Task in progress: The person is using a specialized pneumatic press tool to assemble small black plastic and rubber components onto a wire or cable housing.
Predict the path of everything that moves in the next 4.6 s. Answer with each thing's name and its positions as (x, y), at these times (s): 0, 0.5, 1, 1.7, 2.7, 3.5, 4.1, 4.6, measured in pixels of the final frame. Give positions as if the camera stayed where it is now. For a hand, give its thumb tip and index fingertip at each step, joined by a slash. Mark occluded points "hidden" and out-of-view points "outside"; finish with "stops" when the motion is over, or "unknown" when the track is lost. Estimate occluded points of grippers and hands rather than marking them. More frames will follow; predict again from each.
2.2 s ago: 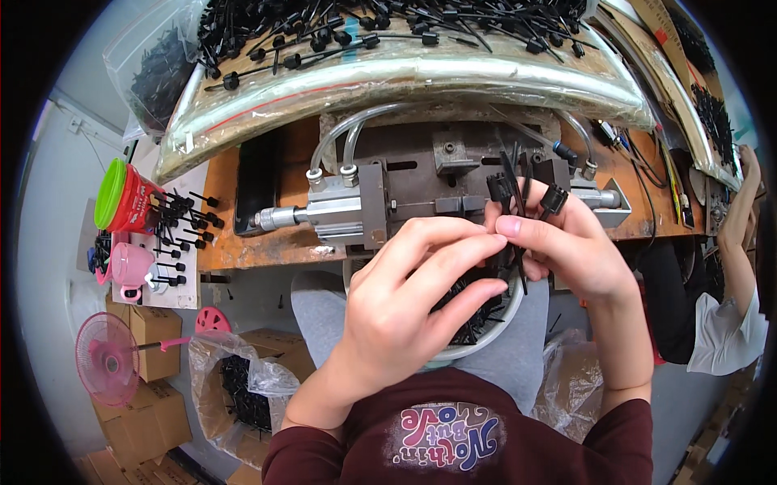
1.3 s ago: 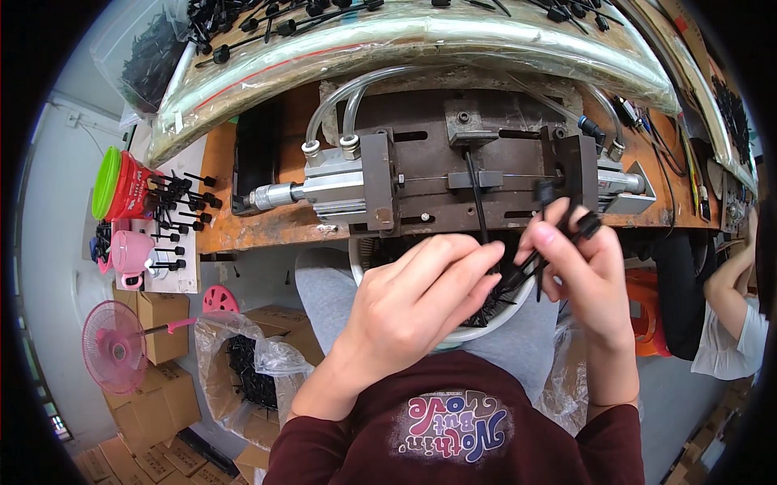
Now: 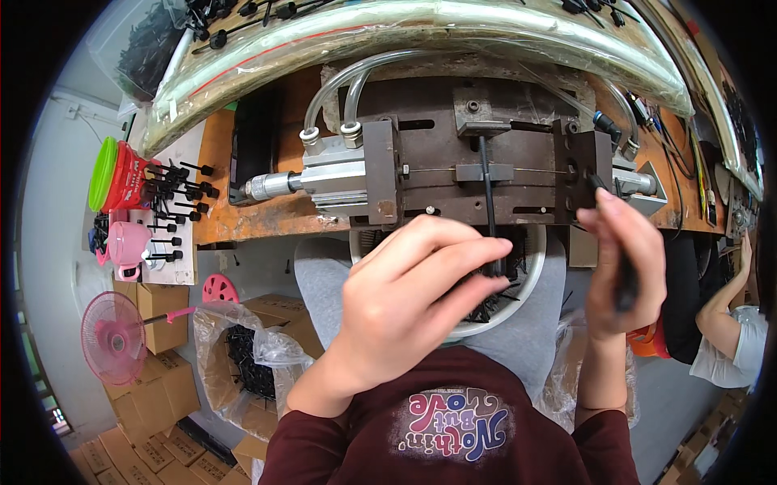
bunch of black plastic stems: (620, 249) (605, 239) (602, 216) (606, 276) (626, 231) hidden hidden hidden
black plastic stem with cap: (489, 204) (484, 168) hidden hidden hidden hidden hidden hidden
black plastic stem with cap: hidden (576, 260) (516, 206) (485, 190) (484, 171) hidden hidden hidden
black plastic stem with cap: hidden hidden hidden hidden (626, 231) (478, 162) (486, 159) (487, 174)
left hand: (488, 284)/(499, 245) (485, 247)/(489, 218) (494, 291)/(514, 261) (514, 283)/(510, 239) (501, 256)/(501, 223) (479, 256)/(484, 228) (488, 245)/(490, 222) (497, 269)/(500, 240)
right hand: (598, 228)/(604, 200) (581, 233)/(584, 213) (580, 213)/(562, 204) (569, 256)/(573, 222) (625, 237)/(609, 216) outside outside unknown

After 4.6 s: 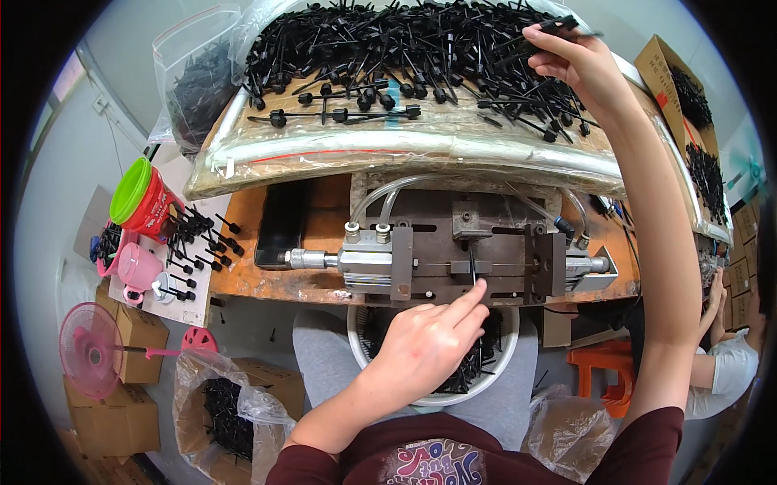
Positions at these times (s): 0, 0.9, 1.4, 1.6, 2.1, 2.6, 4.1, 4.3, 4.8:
bunch of black plastic stems: (546, 34) (547, 309) (559, 321) (534, 336) (548, 306) (538, 332) (554, 328) hidden hidden
black plastic stem with cap: hidden hidden hidden hidden (483, 286) (470, 262) hidden hidden hidden
black plastic stem with cap: hidden hidden hidden hidden hidden hidden (549, 328) (578, 306) (523, 302)
left hand: (477, 338)/(480, 315) (459, 333)/(475, 308) (464, 322)/(471, 302) (476, 332)/(481, 309) (467, 343)/(484, 317) (470, 323)/(471, 302) (463, 334)/(469, 313) (467, 324)/(469, 305) (465, 334)/(469, 312)
right hand: (531, 35)/(526, 35) (526, 293)/(533, 280) (536, 313)/(549, 305) (530, 322)/(532, 306) (528, 307)/(540, 291) (524, 331)/(524, 317) (531, 329)/(543, 309) (638, 344)/(595, 288) (512, 340)/(523, 312)

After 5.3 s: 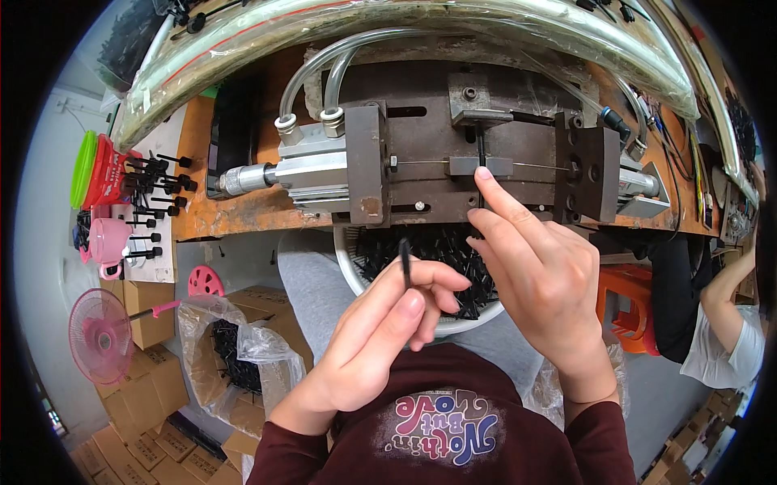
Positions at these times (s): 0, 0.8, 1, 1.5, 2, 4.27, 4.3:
black plastic stem with cap: (406, 269) (498, 292) hidden hidden hidden hidden hidden
left hand: (422, 293)/(453, 279) (498, 328)/(488, 336) (399, 370)/(405, 365) unknown
right hand: (496, 249)/(491, 221) (554, 183)/(526, 201) unknown

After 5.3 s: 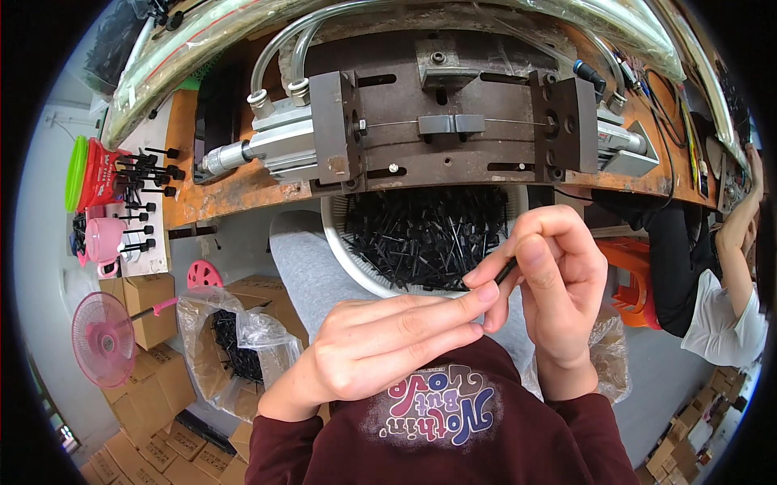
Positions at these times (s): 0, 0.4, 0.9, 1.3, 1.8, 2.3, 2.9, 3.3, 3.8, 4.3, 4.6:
black plastic stem with cap: (500, 276) (450, 120) (451, 111) (242, 143) (155, 181) (112, 187) hidden hidden hidden hidden hidden
black plastic stem with cap: hidden hidden hidden hidden hidden hidden (472, 227) (470, 232) (474, 235) (480, 231) (489, 256)
left hand: (456, 343)/(473, 318) (460, 216)/(462, 185) (460, 203)/(462, 176) (318, 229)/(291, 208) (174, 191)/(163, 194) (231, 231)/(188, 209) (438, 306)/(444, 284) (437, 313)/(440, 285) (438, 317)/(443, 283) (452, 307)/(460, 281) (454, 327)/(459, 302)
right hand: (523, 242)/(508, 227) (520, 242)/(519, 222) outside outside (505, 85)/(507, 66) (453, 172)/(443, 150) (497, 142)/(477, 173) (485, 168)/(464, 177) (484, 179)/(462, 189) (498, 173)/(478, 184) (535, 161)/(502, 171)

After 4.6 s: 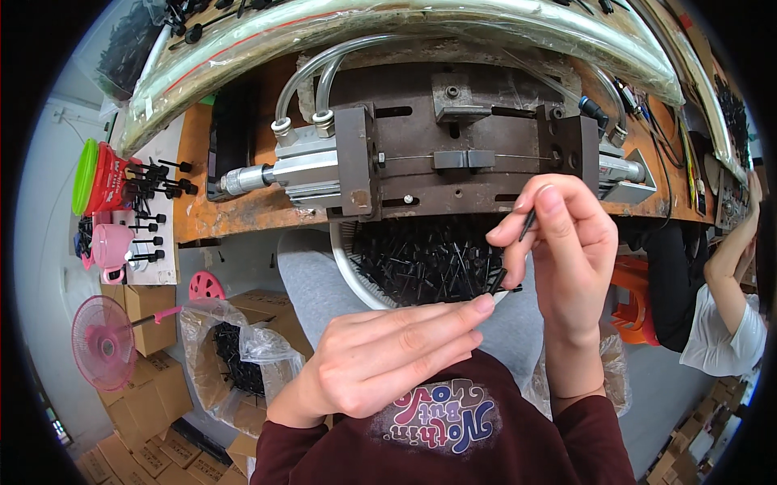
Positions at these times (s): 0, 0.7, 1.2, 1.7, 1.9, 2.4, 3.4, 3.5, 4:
black plastic stem with cap: (497, 284) (498, 278) (496, 275) (500, 239) (464, 172) (466, 151) hidden hidden hidden
left hand: (462, 348)/(469, 326) (462, 347)/(472, 323) (465, 346)/(471, 322) (462, 319)/(470, 295) (466, 262)/(469, 234) (469, 233)/(472, 210) (448, 334)/(451, 316) (452, 332)/(455, 315) (443, 320)/(447, 306)
right hand: (543, 199)/(513, 207) (537, 212)/(503, 221) (525, 230)/(499, 231) (490, 254)/(475, 248) (521, 239)/(509, 227) (590, 163)/(584, 160) outside outside outside

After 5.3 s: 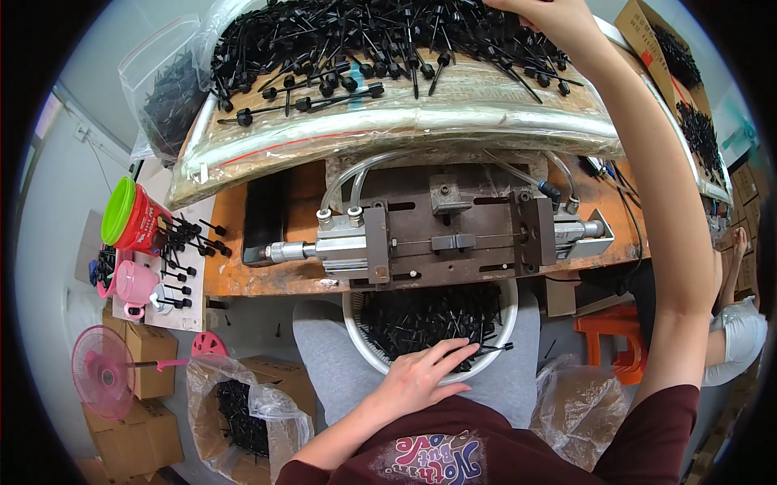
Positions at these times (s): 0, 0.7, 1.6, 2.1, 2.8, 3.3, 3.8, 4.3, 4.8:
bunch of black plastic stems: hidden (480, 20) (533, 237) (568, 268) (553, 277) (577, 266) (567, 274) (562, 285) (547, 289)
black plastic stem with cap: hidden hidden (489, 296) (455, 238) (456, 256) hidden hidden hidden hidden
black plastic stem with cap: hidden hidden hidden (529, 287) (508, 307) (466, 284) (456, 240) (455, 235) (461, 273)
black plastic stem with cap: hidden hidden hidden hidden hidden hidden (542, 287) (534, 304) (512, 331)
left hand: (467, 388)/(477, 347) (471, 395)/(485, 358) (468, 352)/(473, 320) (460, 302)/(459, 281) (483, 344)/(476, 296) (472, 346)/(466, 317) (458, 308)/(459, 286) (456, 298)/(458, 277) (492, 373)/(498, 341)
right hand: (492, 3)/(504, 3) (465, 25)/(479, 23) (525, 228)/(513, 223) (576, 248)/(567, 253) (563, 249)/(544, 263) (604, 241)/(586, 245) (590, 252)/(573, 258) (581, 264)/(565, 267) (551, 277)/(538, 287)

